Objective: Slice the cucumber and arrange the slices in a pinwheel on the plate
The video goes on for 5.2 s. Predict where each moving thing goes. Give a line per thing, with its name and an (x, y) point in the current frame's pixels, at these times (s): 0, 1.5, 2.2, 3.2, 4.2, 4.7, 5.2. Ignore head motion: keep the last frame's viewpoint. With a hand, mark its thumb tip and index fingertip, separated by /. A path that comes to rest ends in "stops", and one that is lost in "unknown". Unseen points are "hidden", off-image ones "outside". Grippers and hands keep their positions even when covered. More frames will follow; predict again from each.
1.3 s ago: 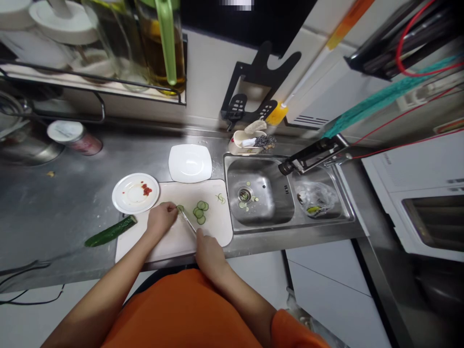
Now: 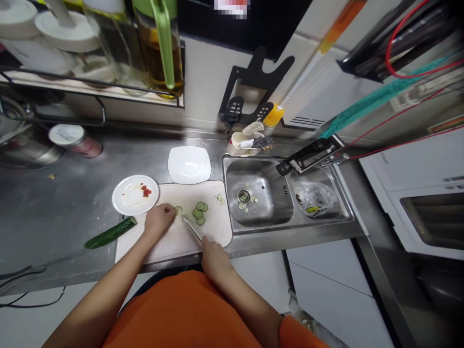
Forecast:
cucumber slice: (178, 210) (163, 208) (163, 208) (163, 208) hidden hidden hidden
cucumber slice: (200, 206) (199, 206) (178, 214) (179, 213) (165, 207) stops
left hand: (174, 210)/(174, 213) (198, 206)/(199, 206) (176, 216)/(177, 210) (176, 216)/(176, 211) (162, 208)/(161, 209) (170, 206)/(170, 203) (196, 214)/(200, 212)
right hand: (211, 252)/(203, 245) (216, 249)/(209, 248) (217, 252)/(209, 247) (204, 243)/(198, 238) (212, 252)/(204, 247) stops

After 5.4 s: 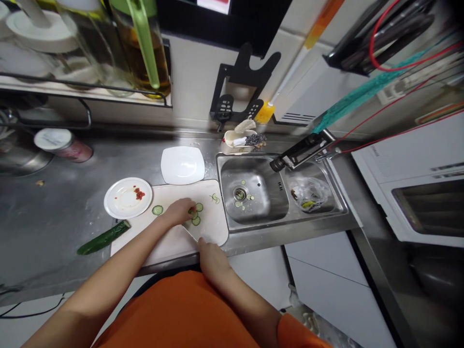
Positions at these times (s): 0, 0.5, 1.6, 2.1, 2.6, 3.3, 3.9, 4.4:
black-handled kitchen knife: (192, 233) (192, 233) (185, 226) (183, 222) (183, 223) (190, 231) stops
cucumber slice: (194, 214) (193, 214) (174, 209) (174, 209) (175, 209) (159, 209) stops
left hand: (190, 214)/(193, 214) (191, 215)/(193, 213) (171, 213)/(172, 208) (172, 212)/(172, 208) (172, 212)/(171, 210) (154, 210)/(153, 212) (180, 208)/(183, 202) (188, 212)/(191, 211)
right hand: (208, 248)/(201, 247) (208, 248)/(201, 247) (200, 243)/(194, 232) (196, 240)/(191, 234) (197, 243)/(191, 236) (208, 250)/(200, 242) stops

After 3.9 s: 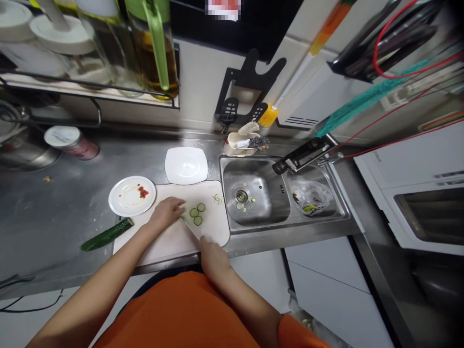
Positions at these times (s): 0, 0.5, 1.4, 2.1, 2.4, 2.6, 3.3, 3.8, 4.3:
black-handled kitchen knife: (193, 230) (194, 231) (193, 231) (186, 221) (186, 220) (186, 220) (194, 229) stops
cucumber slice: (194, 213) (194, 213) (178, 207) (178, 207) (178, 208) (178, 208) (171, 207) (162, 207) (160, 208)
left hand: (183, 208)/(185, 202) (190, 212)/(193, 211) (176, 211)/(176, 207) (176, 211)/(177, 206) (176, 211)/(176, 206) (176, 211)/(176, 206) (171, 207)/(168, 212) (158, 208)/(157, 210) (194, 205)/(196, 202)
right hand: (209, 249)/(203, 245) (209, 247)/(203, 245) (210, 249)/(203, 242) (200, 238)/(195, 234) (200, 238)/(195, 233) (199, 237)/(193, 233) (211, 249)/(203, 242) stops

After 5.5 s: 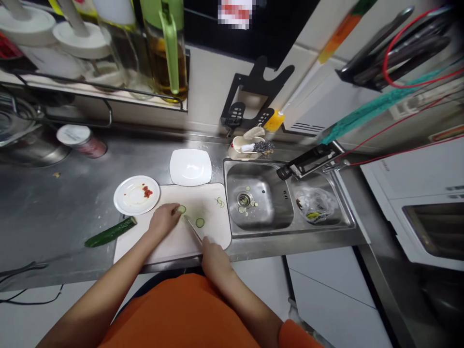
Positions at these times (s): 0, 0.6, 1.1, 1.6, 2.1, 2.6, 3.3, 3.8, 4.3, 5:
black-handled kitchen knife: (195, 232) (190, 225) (189, 223) (193, 229) (196, 235) (199, 236) (198, 235) (199, 238) (198, 234) (197, 226)
cucumber slice: (181, 209) (181, 209) (182, 208) (185, 215) (185, 215) (176, 211) (168, 210) (162, 208) stops
cucumber slice: (199, 222) (199, 222) (199, 222) (199, 222) (199, 222) (199, 222) (199, 222) (200, 223) (189, 210) (186, 210)
left hand: (179, 211)/(181, 211) (179, 212)/(180, 208) (179, 212)/(180, 208) (180, 212)/(181, 208) (181, 214)/(183, 214) (175, 210)/(173, 214) (171, 207)/(172, 204) (197, 221)/(201, 220) (188, 208)/(186, 210) (183, 212)/(184, 209)
right hand: (211, 252)/(204, 245) (203, 244)/(198, 237) (202, 241)/(196, 236) (208, 250)/(201, 242) (211, 254)/(204, 245) (215, 256)/(208, 249) (215, 255)/(208, 251) (214, 252)/(208, 252) (215, 253)/(208, 250) (210, 245)/(204, 234)

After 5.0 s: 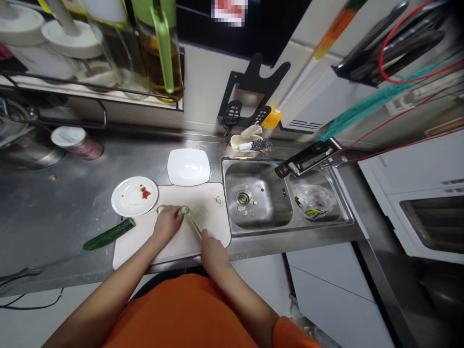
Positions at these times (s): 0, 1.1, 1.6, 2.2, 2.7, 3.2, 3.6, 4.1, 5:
black-handled kitchen knife: (196, 226) (189, 224) (194, 233) (194, 235) (222, 215) (214, 213) (223, 218) stops
square white plate: (188, 167) (188, 167) (188, 167) (188, 167) (188, 167) (188, 167) (188, 167) (189, 167) (194, 199)
cucumber slice: (185, 210) (185, 209) (172, 208) (162, 209) stops
left hand: (182, 212)/(183, 209) (182, 211)/(182, 210) (171, 208)/(168, 211) (157, 210)/(157, 209) (174, 223)/(176, 218) (175, 224)/(177, 221) (174, 224)/(178, 220) (174, 174)/(168, 176) (174, 211)/(172, 213)
right hand: (209, 244)/(203, 234) (208, 245)/(201, 237) (214, 251)/(207, 244) (214, 251)/(205, 239) (225, 238)/(221, 218) (219, 233)/(218, 217) (221, 233)/(219, 217) (215, 176)/(214, 174) (219, 207)/(217, 204)

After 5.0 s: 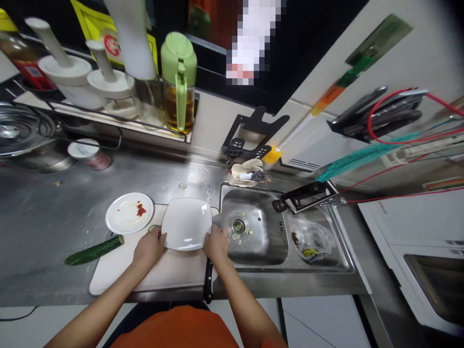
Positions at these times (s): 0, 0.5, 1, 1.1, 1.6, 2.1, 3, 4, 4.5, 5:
cucumber slice: (153, 228) (153, 228) (153, 228) (153, 228) (154, 228) (159, 230) (188, 226) (189, 210) stops
left hand: (164, 233)/(162, 235) (163, 239)/(161, 241) (153, 234)/(152, 235) (148, 233)/(148, 228) (149, 232)/(150, 226) (156, 231)/(153, 230) (190, 221)/(186, 223) (186, 206)/(188, 207) stops
right hand: (210, 234)/(209, 231) (210, 240)/(208, 237) (209, 238)/(211, 231) (209, 238)/(211, 230) (208, 239)/(211, 230) (206, 236)/(208, 228) (191, 223)/(188, 226) (194, 211)/(192, 213) (192, 215)/(191, 213) (191, 220)/(189, 211)

